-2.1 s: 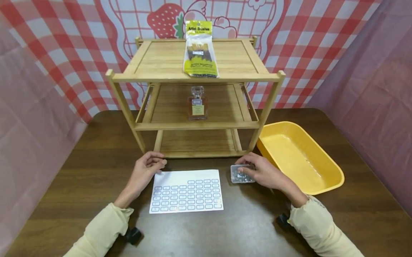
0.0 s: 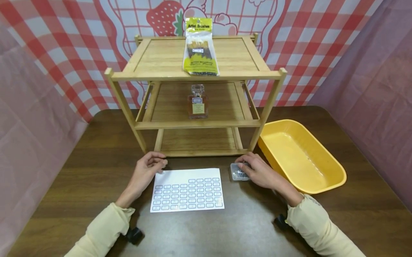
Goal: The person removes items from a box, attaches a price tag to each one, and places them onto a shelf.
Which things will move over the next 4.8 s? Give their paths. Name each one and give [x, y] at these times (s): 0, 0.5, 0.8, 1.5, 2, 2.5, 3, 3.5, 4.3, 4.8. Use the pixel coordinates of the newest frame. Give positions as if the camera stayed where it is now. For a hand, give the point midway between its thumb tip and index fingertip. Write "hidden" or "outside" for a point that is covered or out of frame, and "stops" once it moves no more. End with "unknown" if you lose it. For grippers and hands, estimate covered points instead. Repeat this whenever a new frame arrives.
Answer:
left hand: [170, 159] [167, 159] [164, 161] [165, 167] [167, 171] [169, 172] [169, 174] [169, 173] [168, 168] [168, 165]
right hand: [241, 163] [238, 162] [234, 162] [223, 167] [217, 170] [217, 172] [217, 173] [219, 169] [218, 166] [219, 164]

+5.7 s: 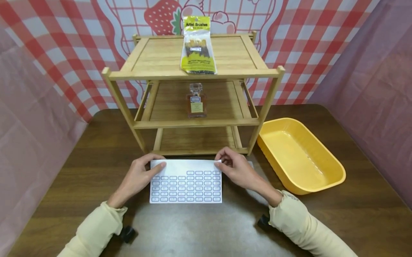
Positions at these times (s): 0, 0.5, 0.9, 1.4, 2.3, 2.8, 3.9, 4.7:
left hand: [169, 162] [175, 160] [186, 160] [194, 162] [197, 159] [199, 162] [201, 159] [203, 159]
right hand: [220, 162] [220, 161] [218, 160] [218, 160] [205, 170] [201, 174] stops

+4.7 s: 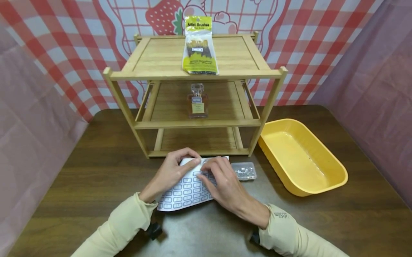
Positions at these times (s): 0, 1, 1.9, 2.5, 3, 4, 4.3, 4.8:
small blue-bordered price sticker: [196, 173] [198, 175] [199, 175] [199, 176] [199, 176] [203, 173] [205, 172] [208, 171]
left hand: [204, 160] [204, 163] [201, 163] [202, 163] [202, 163] [201, 165] [200, 168] [197, 171]
right hand: [204, 174] [207, 172] [206, 175] [207, 176] [208, 176] [212, 173] [214, 171] [216, 169]

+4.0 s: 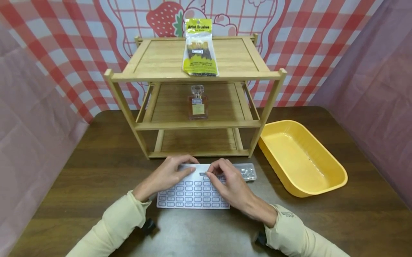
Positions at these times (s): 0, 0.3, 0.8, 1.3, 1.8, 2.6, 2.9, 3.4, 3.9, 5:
small blue-bordered price sticker: [203, 174] [205, 173] [208, 172] [210, 171] [212, 169] [212, 170] [213, 170] [220, 169] [227, 169] [238, 169]
left hand: [201, 166] [200, 169] [197, 172] [198, 172] [200, 170] [212, 169] [214, 169] [221, 168] [228, 167] [239, 167]
right hand: [212, 174] [214, 172] [216, 170] [219, 170] [221, 169] [220, 169] [222, 170] [229, 167] [235, 167] [247, 167]

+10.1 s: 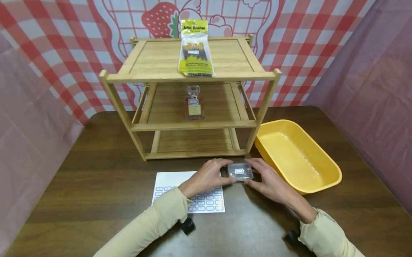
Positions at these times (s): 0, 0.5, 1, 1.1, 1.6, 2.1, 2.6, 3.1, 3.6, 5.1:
small clear plastic box of metal pins: [240, 172] [240, 173] [237, 172] [236, 172] [232, 172] [230, 169] [226, 166] [223, 163] [219, 162] [214, 158]
small blue-bordered price sticker: [239, 171] [238, 171] [236, 171] [235, 171] [231, 171] [229, 168] [225, 164] [222, 162] [218, 161] [212, 156]
left hand: [237, 170] [237, 170] [234, 169] [233, 169] [228, 170] [216, 166] [194, 163] [177, 157] [160, 150] [130, 130]
right hand: [248, 169] [247, 171] [245, 172] [244, 172] [241, 173] [239, 170] [236, 166] [232, 165] [228, 163] [223, 158]

